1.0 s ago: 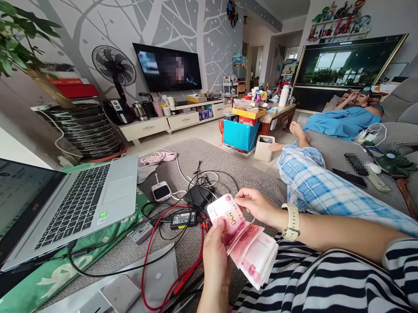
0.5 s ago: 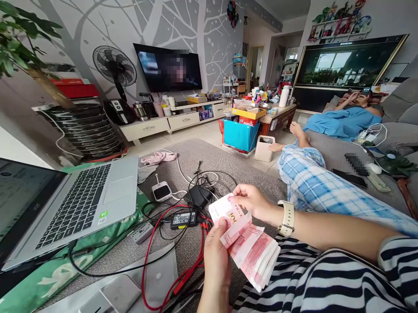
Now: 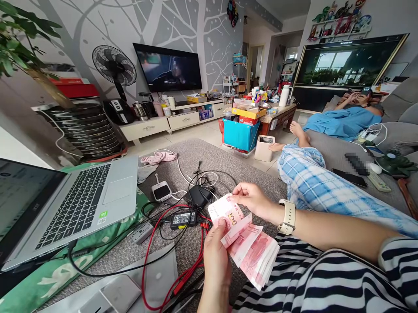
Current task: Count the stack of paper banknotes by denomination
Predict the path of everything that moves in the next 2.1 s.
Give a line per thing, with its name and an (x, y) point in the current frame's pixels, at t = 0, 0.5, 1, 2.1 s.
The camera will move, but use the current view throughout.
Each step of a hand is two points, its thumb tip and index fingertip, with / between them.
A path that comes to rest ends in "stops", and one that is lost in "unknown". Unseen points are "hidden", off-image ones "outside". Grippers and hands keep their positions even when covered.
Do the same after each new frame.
stack of paper banknotes: (242, 238) (242, 239) (241, 238) (229, 215)
left hand: (227, 220)/(230, 216) (228, 221)/(230, 215) (219, 219)/(225, 214) (212, 217)/(226, 209)
right hand: (230, 200)/(233, 198) (231, 205)/(238, 203) (230, 204)/(239, 211) (239, 214)/(231, 210)

